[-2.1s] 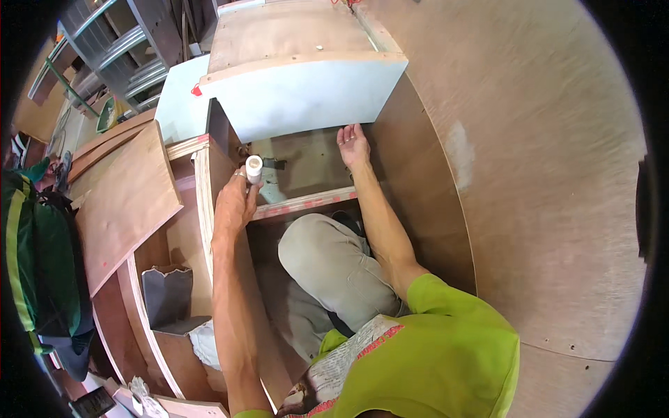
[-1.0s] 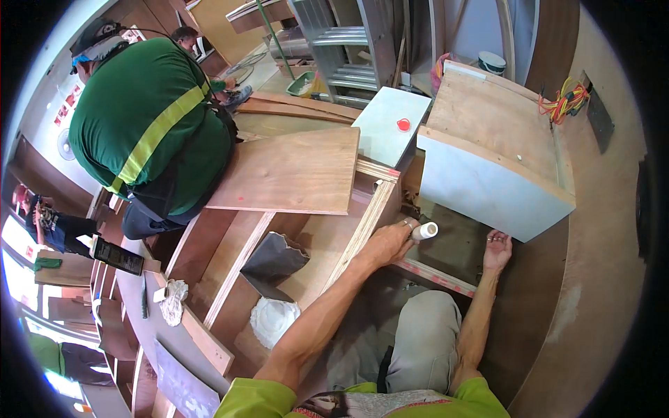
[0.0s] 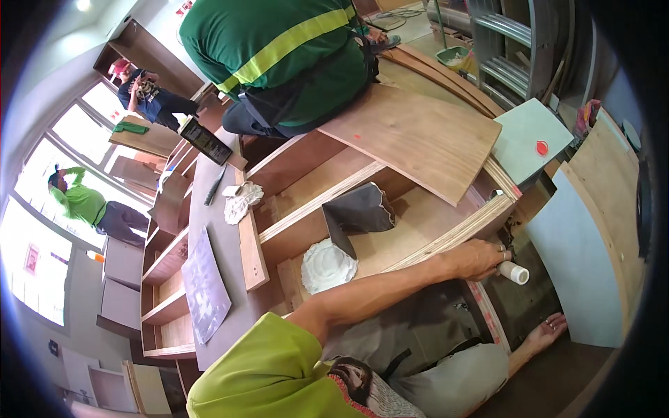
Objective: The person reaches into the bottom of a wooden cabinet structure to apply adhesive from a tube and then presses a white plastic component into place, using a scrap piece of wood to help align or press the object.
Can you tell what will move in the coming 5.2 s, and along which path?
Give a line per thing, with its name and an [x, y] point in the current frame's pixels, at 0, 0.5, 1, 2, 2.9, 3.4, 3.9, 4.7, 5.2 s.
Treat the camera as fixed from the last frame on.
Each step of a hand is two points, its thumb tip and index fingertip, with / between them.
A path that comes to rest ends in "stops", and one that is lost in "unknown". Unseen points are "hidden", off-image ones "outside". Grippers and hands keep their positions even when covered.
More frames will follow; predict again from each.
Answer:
metal file with wooden handle: [504, 268] [490, 262] stops
left hand: [493, 271]/[503, 258] [481, 259]/[490, 255] [491, 264]/[496, 259] stops
right hand: [563, 325]/[566, 317] [554, 318]/[558, 311] [564, 317]/[562, 316] [562, 314]/[561, 312] [568, 331]/[566, 329] [568, 333]/[566, 332] [568, 334]/[565, 333] [565, 333]/[565, 330] [564, 328]/[565, 326]

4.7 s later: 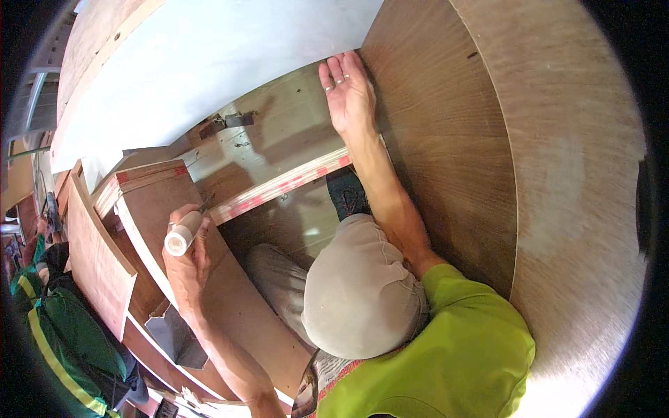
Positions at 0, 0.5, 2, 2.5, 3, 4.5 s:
metal file with wooden handle: [190, 222] [190, 220] [193, 220] [192, 220] [192, 219] [215, 199]
left hand: [203, 221]/[196, 211] [202, 222]/[196, 209] [202, 223]/[199, 211] [203, 222]/[198, 211] [203, 221]/[198, 209] [220, 213]/[206, 201]
right hand: [351, 58]/[348, 56] [344, 58]/[341, 55] [332, 59]/[332, 60] [328, 60]/[326, 61] [326, 64]/[325, 62] [348, 47]/[336, 47]

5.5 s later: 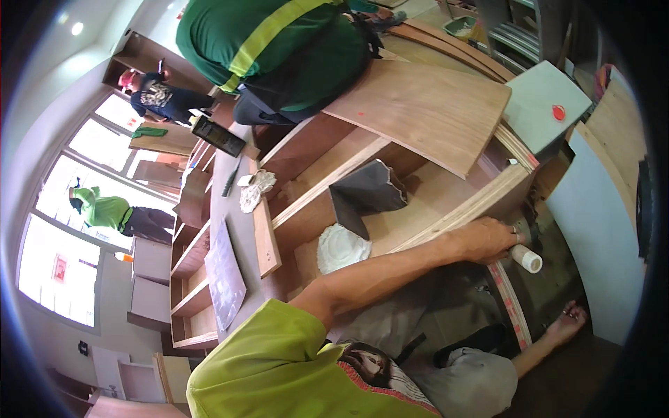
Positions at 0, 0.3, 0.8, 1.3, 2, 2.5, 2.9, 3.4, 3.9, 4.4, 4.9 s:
metal file with wooden handle: [518, 252] [504, 243] [505, 237] stops
left hand: [502, 253]/[513, 241] [496, 241]/[509, 236] [500, 245]/[511, 243] [498, 239]/[508, 239] [504, 244]/[513, 242] [501, 241]/[512, 241] [502, 243]/[511, 242] [504, 243]/[513, 242] [498, 240]/[512, 244] [497, 241]/[512, 243] [503, 243]/[512, 242]
right hand: [583, 312]/[578, 311] [581, 306]/[559, 312] outside/[527, 401] unknown

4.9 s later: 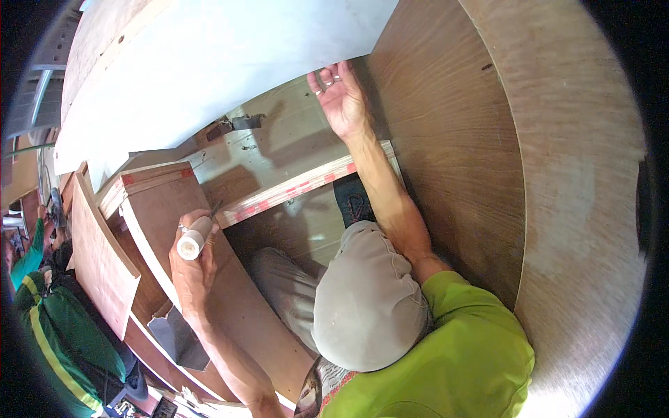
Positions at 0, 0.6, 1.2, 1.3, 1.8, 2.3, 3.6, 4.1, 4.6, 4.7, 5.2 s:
metal file with wooden handle: [202, 225] [214, 221] [213, 215] [212, 214] [207, 198] [208, 187] [281, 179] [370, 96] [377, 98] [380, 84] [353, 138]
left hand: [207, 229]/[207, 215] [208, 242]/[204, 218] [212, 228]/[206, 214] [211, 229]/[205, 215] [210, 212]/[195, 191] [210, 208]/[196, 194] [270, 216]/[273, 183] [233, 211]/[239, 176] [232, 207]/[239, 183] [231, 205]/[238, 182] [225, 205]/[233, 182]
right hand: [344, 65]/[343, 63] [351, 63]/[347, 61] [319, 84]/[312, 83] [287, 105]/[282, 108] [210, 172]/[213, 173] [346, 55]/[351, 43] [280, 155]/[268, 156] [362, 75]/[352, 74] [368, 78]/[370, 79] [368, 66]/[371, 68] [349, 144]/[346, 115]

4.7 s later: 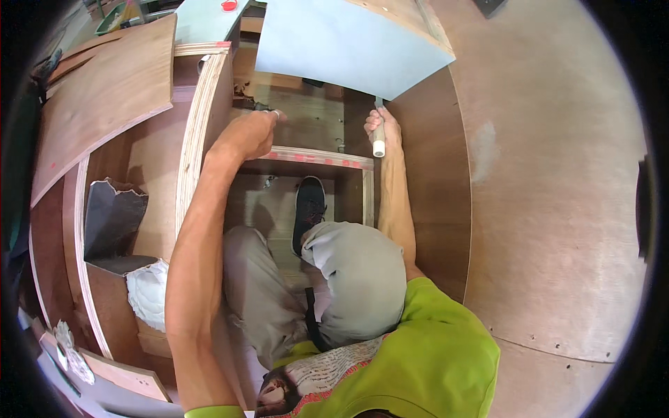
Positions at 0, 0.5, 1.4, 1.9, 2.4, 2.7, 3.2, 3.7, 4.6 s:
metal file with wooden handle: [378, 121] [346, 148] [338, 175] [340, 182] [370, 158] [375, 140] stops
right hand: [378, 108]/[377, 110] [343, 150]/[348, 132] [338, 196]/[343, 174] [343, 188]/[341, 170] [372, 154]/[366, 142] [381, 129]/[376, 118] [381, 128]/[375, 117] [372, 142]/[365, 139] [370, 154]/[367, 153]

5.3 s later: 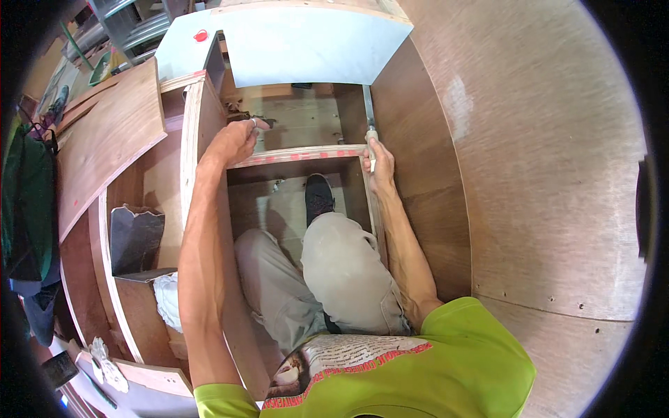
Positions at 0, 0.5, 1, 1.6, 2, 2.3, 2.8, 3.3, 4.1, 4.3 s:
metal file with wooden handle: [371, 129] [365, 116] [351, 108] [347, 96] [343, 94] [339, 93] [319, 110] [308, 95] [275, 139] [271, 126]
left hand: [254, 132]/[264, 128] [258, 130]/[265, 124] [255, 133]/[263, 127] [257, 132]/[264, 130] [256, 133]/[263, 128] [255, 133]/[265, 129] [252, 134]/[259, 130] [255, 135]/[263, 131] [269, 147]/[280, 117] [268, 137]/[271, 121]
right hand: [373, 139]/[367, 141] [365, 125]/[361, 126] [348, 115]/[347, 118] [342, 100]/[343, 104] [334, 99]/[336, 103] [332, 97]/[334, 101] [313, 110]/[316, 115] [298, 99]/[301, 104] [281, 137]/[282, 145] [299, 110]/[279, 124]

